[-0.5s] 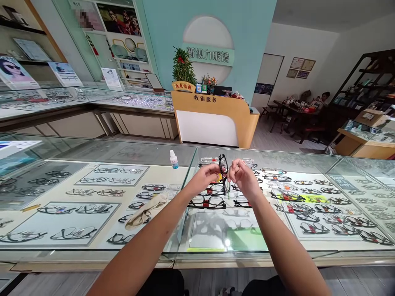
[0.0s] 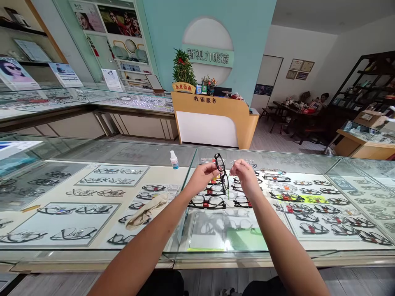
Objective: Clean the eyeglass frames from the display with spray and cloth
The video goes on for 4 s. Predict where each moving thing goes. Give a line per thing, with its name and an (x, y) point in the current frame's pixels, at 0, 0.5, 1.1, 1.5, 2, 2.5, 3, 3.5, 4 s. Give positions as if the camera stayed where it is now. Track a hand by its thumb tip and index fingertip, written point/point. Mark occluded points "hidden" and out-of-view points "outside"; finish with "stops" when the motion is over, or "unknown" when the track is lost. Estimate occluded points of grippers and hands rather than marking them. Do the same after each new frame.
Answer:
black eyeglasses with yellow tag: (222, 172) (223, 171) (229, 171) (231, 169) (232, 166) (236, 163) (248, 156) (250, 157) (243, 159)
small spray bottle: (174, 160) (174, 160) (174, 160) (174, 160) (174, 160) (174, 160) (174, 160) (173, 159) (187, 159)
left hand: (222, 171)/(221, 171) (223, 171)/(222, 171) (210, 163)/(212, 162) (210, 162)/(210, 159) (226, 176)/(229, 171) (226, 176)/(226, 175) (207, 162)/(205, 153) (180, 158)/(172, 154) (187, 148)/(192, 158)
right hand: (234, 164)/(234, 170) (225, 172)/(225, 174) (232, 171)/(232, 174) (233, 168)/(233, 172) (234, 165)/(233, 167) (238, 162)/(238, 163) (250, 157)/(249, 159) (252, 158)/(251, 158) (245, 160)/(245, 160)

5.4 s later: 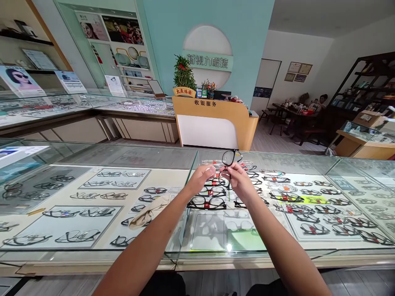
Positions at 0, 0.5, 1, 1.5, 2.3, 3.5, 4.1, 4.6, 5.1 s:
black eyeglasses with yellow tag: (227, 168) (229, 166) (230, 166) (231, 167) (229, 170) (236, 163) (233, 165) (227, 170) (219, 174)
small spray bottle: (211, 171) (195, 160) (180, 163) stops
beige cleaning cloth: (148, 213) (148, 213) (148, 213) (148, 213) (120, 232) hidden (214, 170) (210, 174) (211, 169)
left hand: (215, 167)/(211, 178) (203, 160)/(200, 162) (185, 166)/(183, 162) (180, 161)/(162, 150) (152, 204)/(158, 193) unknown
right hand: (227, 168)/(231, 171) (230, 166)/(234, 170) (231, 166)/(235, 171) (231, 166)/(234, 171) (230, 170)/(233, 173) (238, 163)/(240, 166) (236, 166)/(237, 167) (229, 171)/(230, 173) (220, 174)/(224, 178)

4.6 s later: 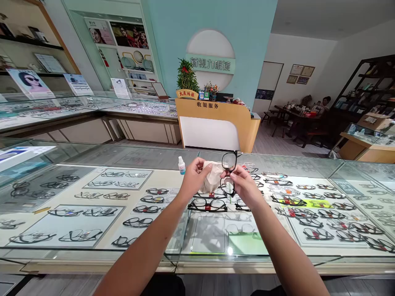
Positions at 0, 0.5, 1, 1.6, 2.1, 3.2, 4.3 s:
black eyeglasses with yellow tag: (228, 172) (221, 176) (219, 177) (219, 177) (218, 178) (218, 179) (229, 169)
beige cleaning cloth: (212, 177) (212, 172) (216, 170) (217, 171) (214, 174) (213, 177) (224, 191)
left hand: (214, 164)/(207, 168) (214, 164)/(206, 168) (217, 166)/(212, 165) (221, 171)/(216, 173) (215, 166)/(215, 171) (215, 165)/(214, 171) (228, 174)/(224, 184)
right hand: (231, 173)/(232, 175) (221, 176)/(225, 180) (219, 178)/(223, 182) (219, 180)/(216, 183) (219, 180)/(219, 183) (219, 181)/(218, 184) (230, 170)/(232, 174)

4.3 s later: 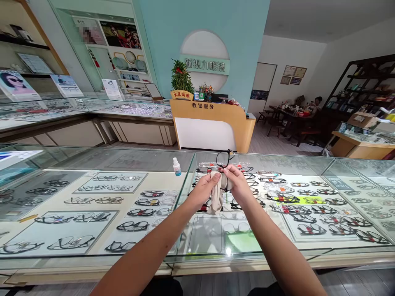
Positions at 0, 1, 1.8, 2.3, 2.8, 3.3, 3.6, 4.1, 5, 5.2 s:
black eyeglasses with yellow tag: (222, 169) (222, 169) (222, 169) (222, 171) (222, 170) (222, 169) (224, 168) (237, 162) (232, 168) (230, 167)
beige cleaning cloth: (217, 191) (215, 190) (214, 192) (213, 191) (214, 190) (214, 190) (214, 187) (209, 179) hidden hidden
left hand: (221, 173)/(218, 184) (223, 174)/(222, 177) (219, 173)/(222, 177) (220, 174)/(221, 176) (223, 178)/(223, 174) (224, 181)/(223, 176) (215, 169)/(217, 178) (206, 162)/(209, 170) (161, 195)/(156, 200) (166, 191)/(162, 188)
right hand: (223, 169)/(226, 173) (222, 170)/(225, 174) (223, 170)/(224, 173) (222, 171)/(223, 174) (223, 171)/(224, 174) (223, 170)/(224, 174) (226, 169)/(227, 171) (240, 161)/(239, 164) (234, 169)/(236, 171) (233, 168)/(232, 172)

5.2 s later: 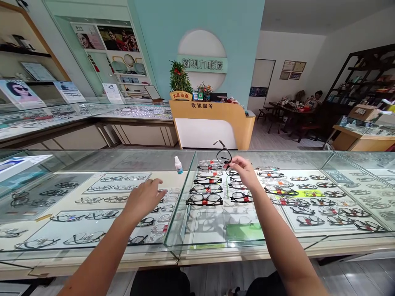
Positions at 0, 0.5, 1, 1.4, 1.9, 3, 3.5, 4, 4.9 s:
black eyeglasses with yellow tag: (227, 163) (227, 155) (226, 140) (222, 137) (224, 137) (223, 134) (222, 134) (222, 135) (226, 150)
left hand: (168, 187)/(165, 184) (221, 162)/(219, 142) (215, 149)/(208, 132) (210, 144)/(202, 128) (211, 145)/(204, 127) (211, 142)/(203, 124) (211, 142)/(203, 125) (211, 143)/(201, 126) (215, 157)/(215, 137)
right hand: (230, 163)/(229, 167) (232, 157)/(231, 161) (238, 141)/(238, 132) (247, 131)/(244, 137) (246, 129)/(244, 136) (245, 128)/(235, 130) (244, 128)/(234, 131) (243, 128)/(233, 133) (226, 149)/(227, 152)

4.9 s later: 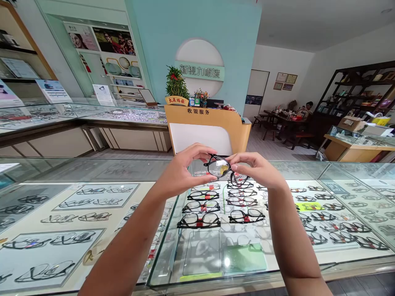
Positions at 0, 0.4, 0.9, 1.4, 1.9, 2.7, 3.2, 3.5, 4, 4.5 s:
black eyeglasses with yellow tag: (228, 168) (228, 169) (236, 164) (256, 171) (266, 174) stops
black eyeglasses with red tag: (247, 217) (247, 217) (247, 217) (247, 217) (247, 217) (247, 217) (253, 216) (250, 209) (214, 182) (215, 182)
left hand: (217, 178)/(217, 154) (217, 178)/(218, 155) (217, 173)/(216, 145) (208, 169)/(210, 154) (209, 185)/(211, 176) (219, 192)/(220, 187) (252, 219)/(248, 216) (251, 213)/(245, 212) (213, 182)/(211, 184) (214, 183)/(213, 184)
right hand: (230, 168)/(230, 171) (229, 172)/(230, 175) (238, 165)/(238, 167) unknown

